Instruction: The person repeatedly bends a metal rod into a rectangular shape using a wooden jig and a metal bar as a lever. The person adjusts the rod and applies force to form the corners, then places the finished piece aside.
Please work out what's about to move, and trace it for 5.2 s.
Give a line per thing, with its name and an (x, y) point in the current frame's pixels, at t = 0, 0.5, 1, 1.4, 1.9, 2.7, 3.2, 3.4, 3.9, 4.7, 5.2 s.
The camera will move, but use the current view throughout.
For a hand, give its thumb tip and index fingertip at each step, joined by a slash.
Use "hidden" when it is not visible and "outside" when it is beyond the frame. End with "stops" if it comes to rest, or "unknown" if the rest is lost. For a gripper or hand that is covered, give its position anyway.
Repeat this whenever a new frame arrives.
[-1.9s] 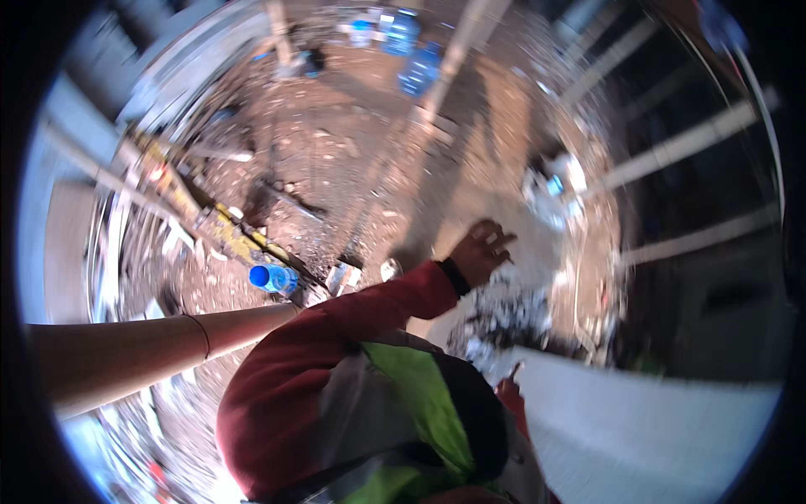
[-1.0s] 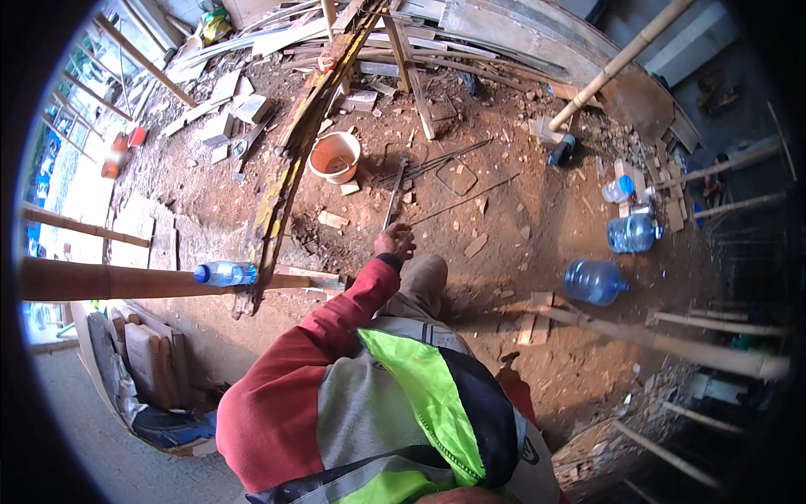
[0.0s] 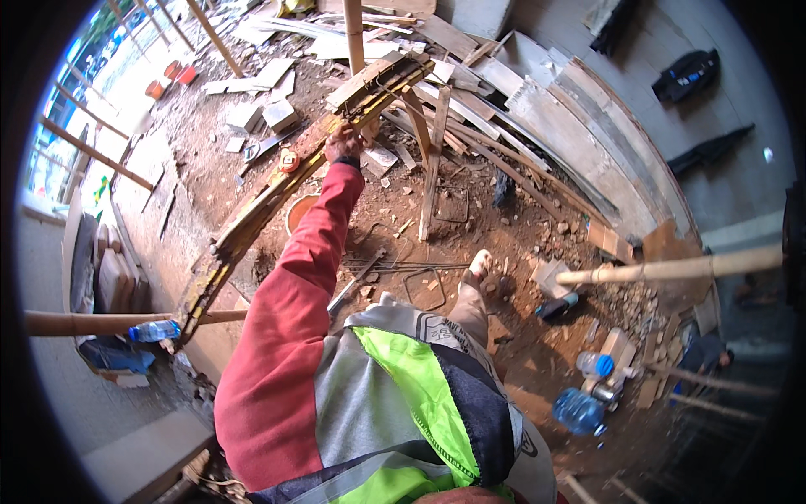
wooden-handled claw hammer: hidden (577, 153) (514, 79) (440, 55) (388, 58) (396, 48) (388, 54) (388, 61) (388, 60) (388, 59) (387, 53)
thin bent metal rod: hidden (382, 98) (376, 91) (371, 90) stops
left hand: (352, 130)/(349, 125) (352, 93)/(347, 92) (361, 84)/(354, 85) (365, 86)/(360, 87) (368, 88)/(361, 85) (381, 98)/(367, 95) (379, 98)/(361, 91) (378, 96)/(361, 91) (373, 89)/(365, 93) (367, 92)/(367, 99) (368, 92)/(369, 100)
right hand: (501, 353)/(498, 358) (573, 167)/(574, 172) (527, 92)/(524, 93) (465, 63)/(455, 59) (407, 60)/(407, 61) (422, 57)/(415, 54) (415, 59)/(407, 56) (413, 65)/(410, 63) (414, 64)/(411, 63) (412, 61)/(411, 61) (413, 57)/(407, 57)

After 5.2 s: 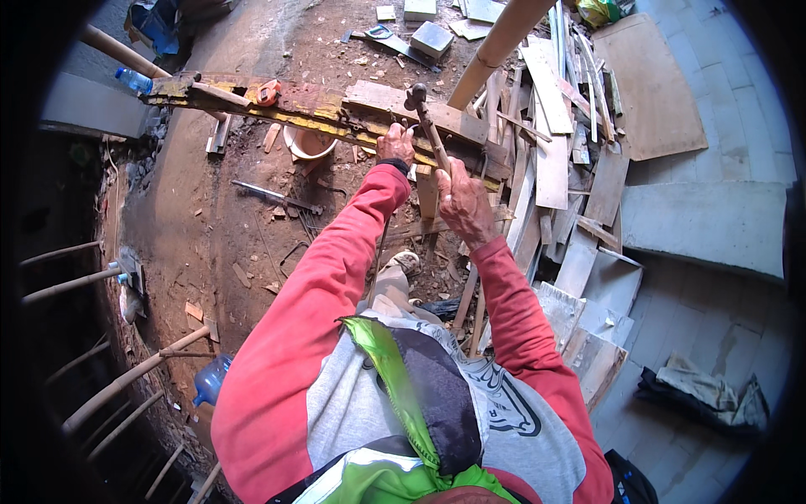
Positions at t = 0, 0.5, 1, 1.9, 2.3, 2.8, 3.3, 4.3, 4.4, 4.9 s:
wooden-handled claw hammer: (431, 130) (445, 120) (430, 142) (432, 138) (435, 131) (427, 150) (441, 137) (480, 88) (445, 133) (448, 131)
left hand: (411, 130)/(404, 135) (412, 130)/(404, 136) (413, 130)/(405, 136) (411, 145)/(410, 160) (402, 176)/(407, 181) stops
right hand: (443, 172)/(446, 162) (439, 172)/(450, 164) (437, 182)/(448, 180) (440, 184)/(449, 183) (443, 177)/(452, 178) (436, 195)/(446, 196) (438, 170)/(439, 182) (458, 152)/(466, 148) (450, 164)/(462, 165) (458, 165)/(467, 165)

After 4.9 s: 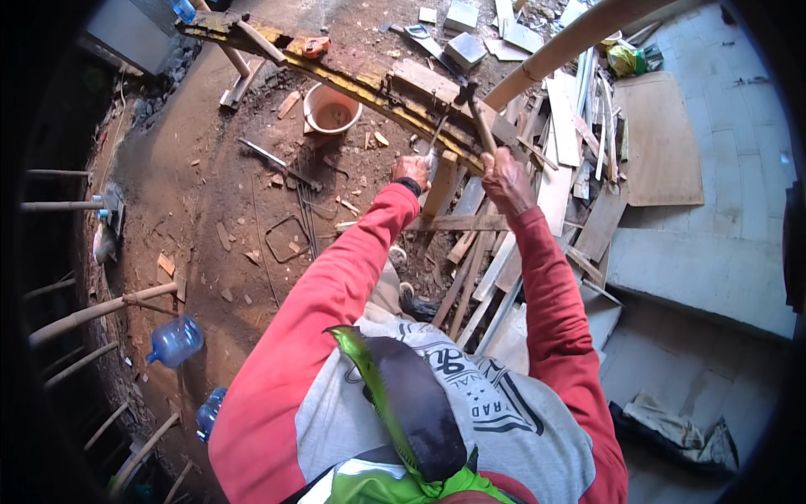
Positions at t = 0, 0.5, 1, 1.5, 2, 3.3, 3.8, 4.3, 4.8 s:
wooden-handled claw hammer: (480, 123) (483, 101) (492, 97) (483, 122) (512, 87) (382, 66) (396, 79) stops
thin bent metal rod: (441, 125) (433, 127) (433, 126) (436, 129) (436, 125) (428, 130) (432, 150) stops
left hand: (426, 158)/(425, 164) (426, 160)/(425, 167) (424, 161)/(422, 167) (427, 161)/(422, 166) (427, 164)/(423, 166) (428, 168)/(430, 176) (419, 160)/(420, 166) (296, 253)/(297, 256) (326, 336)/(322, 333)
right hand: (488, 152)/(496, 155) (495, 142)/(501, 145) (489, 134)/(491, 147) (480, 148)/(484, 163) (509, 128)/(515, 133) (405, 76)/(414, 78) (587, 186)/(581, 184) (457, 311)/(457, 313) (441, 302)/(442, 299)

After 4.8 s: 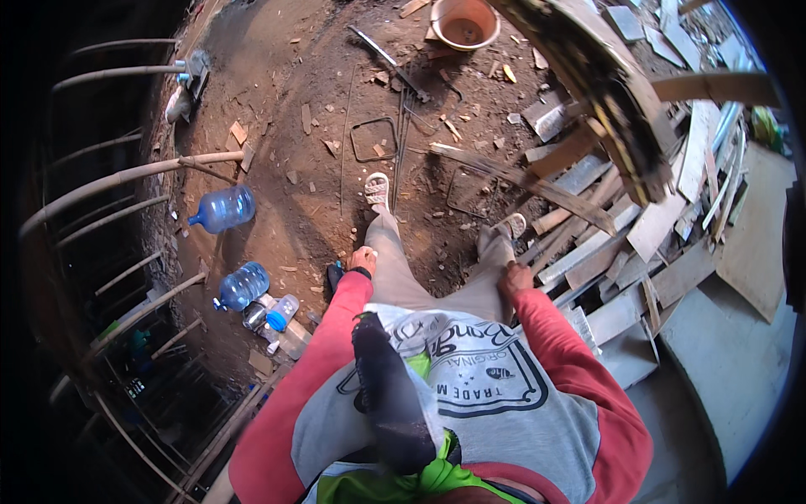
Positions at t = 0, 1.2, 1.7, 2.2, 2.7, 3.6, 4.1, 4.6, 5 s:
thin bent metal rod: (594, 120) (594, 120) (594, 120) (594, 120) (594, 120) (644, 107) (657, 105) (630, 106) (624, 74)
long metal bending bar: (392, 64) (363, 78) (360, 228) (436, 263) (504, 326) (558, 262) (584, 248) (605, 280) (613, 312)
left hand: (375, 255)/(372, 250) (330, 201)/(327, 187) (378, 223)/(381, 217) (449, 283)/(471, 266) (511, 196)/(533, 159) (677, 113)/(697, 121) (689, 111)/(715, 124) (676, 113)/(681, 111) (636, 231)/(640, 228)
right hand: (506, 272)/(508, 270) (380, 115)/(386, 114) (386, 214)/(366, 234) (449, 302)/(459, 301) (473, 319)/(477, 327) (492, 270)/(494, 276) (523, 267)/(525, 273) (568, 281)/(568, 291) (560, 311)/(555, 317)

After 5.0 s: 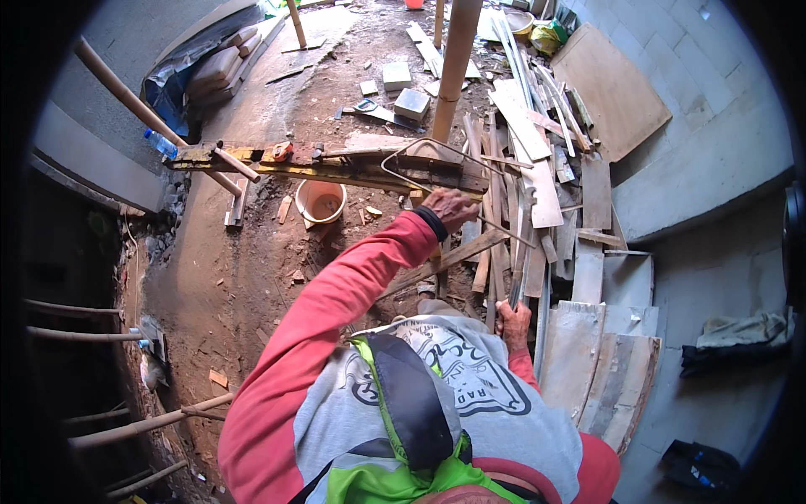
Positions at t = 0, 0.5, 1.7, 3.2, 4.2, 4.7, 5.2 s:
wooden-handled claw hammer: (346, 151) (346, 151) (329, 139) (324, 143) stops
thin bent metal rod: (398, 154) (398, 154) (400, 153) (383, 161) (380, 179) (379, 184) (380, 186)
long metal bending bar: (520, 262) (535, 270) (553, 208) (545, 236) (527, 233) (556, 192) (539, 149)
left hand: (469, 214)/(471, 211) (473, 223)/(473, 216) (307, 156)/(311, 152) (382, 193)/(384, 193) (372, 195)/(380, 208) (373, 200)/(379, 211) (375, 201)/(379, 214)
right hand: (501, 302)/(505, 309) (541, 250)/(530, 253) (539, 215)/(540, 217) (538, 221)/(538, 223) (519, 239)/(522, 243) (581, 209)/(585, 199) (561, 142)/(555, 133)

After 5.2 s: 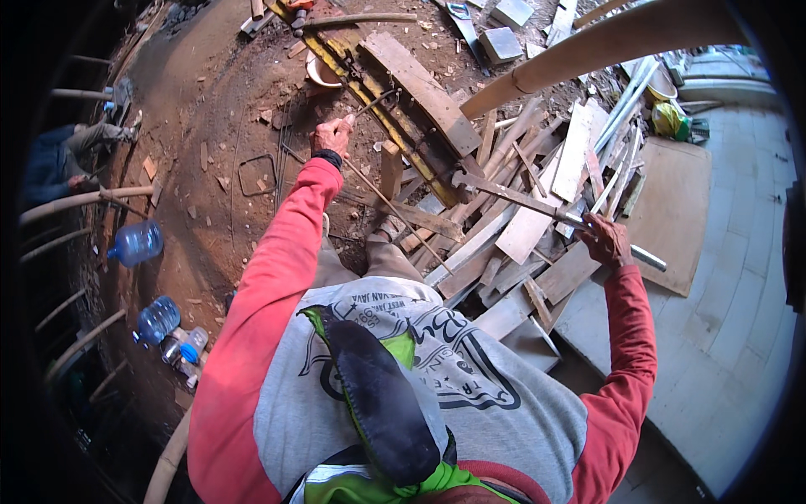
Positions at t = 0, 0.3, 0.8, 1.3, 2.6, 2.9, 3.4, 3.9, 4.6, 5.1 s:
thin bent metal rod: (377, 101) (374, 103) (372, 104) (372, 105) (389, 96) (386, 96) (384, 96) (405, 121) (415, 38) (398, 93)
long metal bending bar: (558, 214) (563, 182) (548, 172) (547, 188) (498, 270) (484, 270) (451, 279) (472, 181) (410, 59) (477, 107)
left hand: (353, 116)/(349, 130) (353, 116)/(349, 131) (352, 117)/(347, 133) (351, 116)/(345, 134) (362, 113)/(358, 130) (359, 112)/(355, 130) (358, 111)/(358, 129) (386, 72)/(394, 77) (388, 21)/(392, 23) (372, 110)/(376, 117)
right hand: (583, 234)/(588, 219) (590, 192)/(597, 184) (574, 170)/(576, 166) (598, 183)/(603, 186) (508, 330)/(514, 328) (490, 332)/(496, 330) (445, 340)/(446, 340) (480, 269)/(501, 264) (540, 208)/(547, 201) (492, 178)/(507, 180)

